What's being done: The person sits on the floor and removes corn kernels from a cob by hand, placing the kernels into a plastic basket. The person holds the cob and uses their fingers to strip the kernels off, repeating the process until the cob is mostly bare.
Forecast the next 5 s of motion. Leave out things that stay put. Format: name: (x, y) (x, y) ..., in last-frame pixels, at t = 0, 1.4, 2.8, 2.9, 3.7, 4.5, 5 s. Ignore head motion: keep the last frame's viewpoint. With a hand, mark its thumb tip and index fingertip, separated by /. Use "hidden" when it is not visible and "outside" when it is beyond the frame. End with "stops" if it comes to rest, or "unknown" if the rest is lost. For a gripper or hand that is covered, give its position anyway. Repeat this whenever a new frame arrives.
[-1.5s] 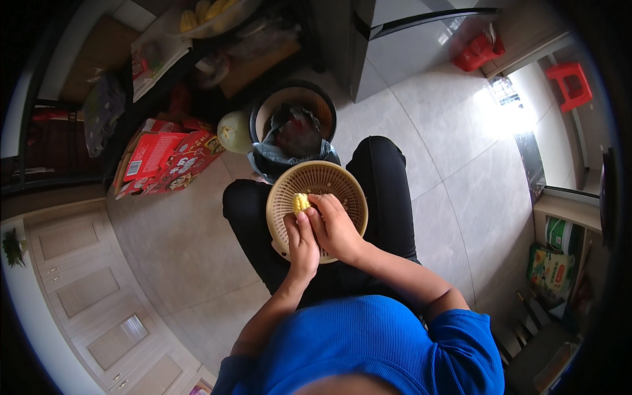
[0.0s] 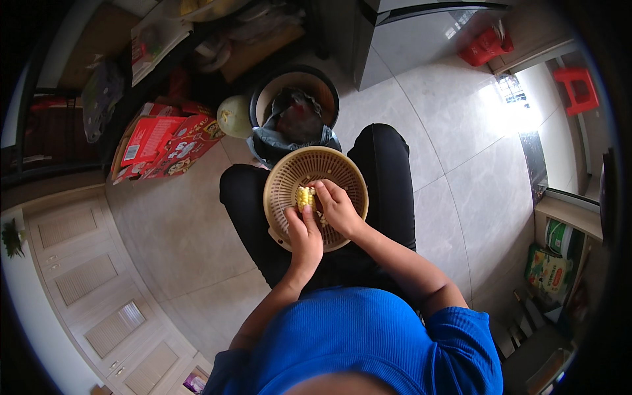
partly shelled yellow corn cob: (305, 205) (280, 202) (282, 201) (282, 200) (287, 199) (291, 195) (291, 201)
left hand: (308, 207)/(304, 210) (262, 187)/(273, 191) (273, 179)/(277, 186) (272, 178)/(276, 185) (269, 177)/(276, 183) (284, 171)/(289, 176) (285, 175)/(291, 178)
right hand: (317, 183)/(309, 190) (308, 211)/(305, 202) (313, 209)/(308, 206) (313, 207)/(307, 205) (313, 198)/(308, 194) (307, 210)/(310, 203) (308, 210)/(312, 207)

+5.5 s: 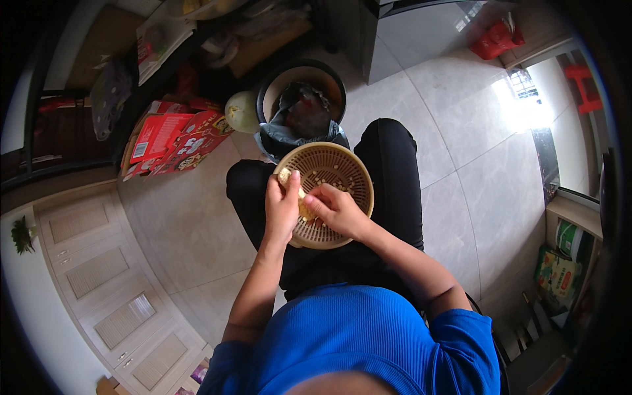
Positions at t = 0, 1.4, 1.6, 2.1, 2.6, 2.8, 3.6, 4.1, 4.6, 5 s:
partly shelled yellow corn cob: (297, 194) (298, 186) (317, 201) (318, 203) (323, 204) (320, 202) (311, 198) (309, 195) (308, 200) (308, 202)
left hand: (294, 172)/(295, 174) (285, 174)/(285, 178) (308, 191)/(306, 192) (309, 195)/(317, 202) (312, 197)/(317, 199) (305, 195)/(319, 198) (303, 199)/(311, 183) (307, 198)/(310, 181) (304, 199)/(312, 185) (303, 205)/(308, 188)
right hand: (308, 200)/(309, 199) (315, 196)/(311, 180) (328, 189)/(317, 178) (322, 193)/(315, 183) (320, 191)/(318, 184) (325, 185)/(318, 178) (317, 197)/(310, 184) (318, 200)/(308, 176) (319, 199)/(309, 178) (317, 199)/(306, 185)

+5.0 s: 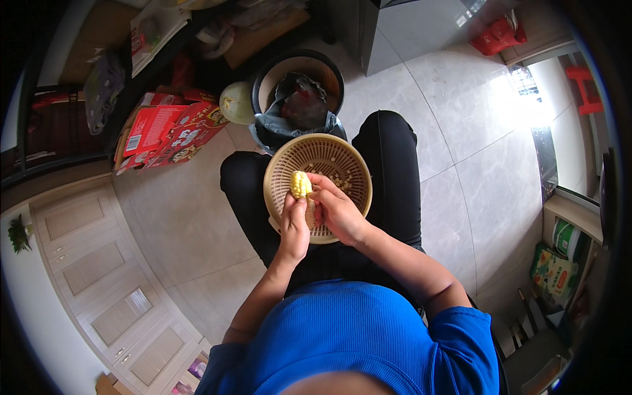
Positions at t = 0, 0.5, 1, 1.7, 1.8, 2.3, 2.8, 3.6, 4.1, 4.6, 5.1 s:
left hand: (298, 198)/(304, 181) (295, 198)/(305, 182) (294, 192)/(301, 176) (294, 194)/(302, 178) (294, 194)/(303, 178) (287, 193)/(299, 177) (286, 195)/(299, 178) (290, 194)/(301, 177) (293, 196)/(301, 177) (292, 194)/(302, 176) (287, 194)/(301, 180)

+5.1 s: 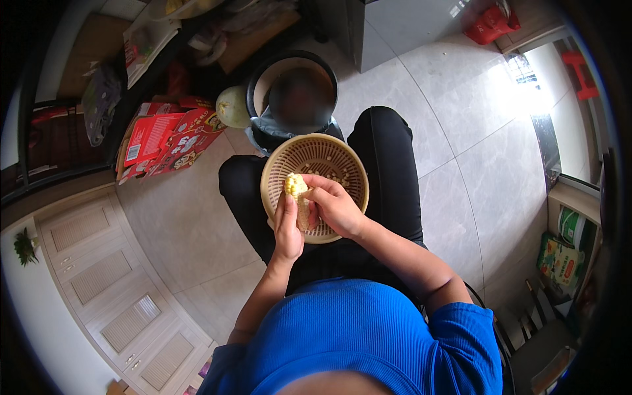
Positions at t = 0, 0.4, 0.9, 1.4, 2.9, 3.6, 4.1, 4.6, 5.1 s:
partly shelled yellow corn cob: (299, 197) (297, 202) (302, 206) (306, 210) (312, 212) (310, 209) (307, 204) stops
left hand: (284, 196)/(297, 181) (287, 199)/(298, 187) (292, 194)/(303, 191) (294, 193)/(305, 198) (290, 185)/(301, 197) (283, 181)/(295, 194) (287, 184)/(298, 191) (288, 189)/(298, 187) (290, 189)/(300, 186)
right hand: (308, 193)/(294, 181) (316, 190)/(308, 180) (304, 199)/(307, 195) (304, 203)/(305, 195) (304, 190)/(307, 189) (311, 193)/(308, 188) (302, 195)/(302, 185) (303, 193)/(299, 186) (310, 189)/(305, 184)

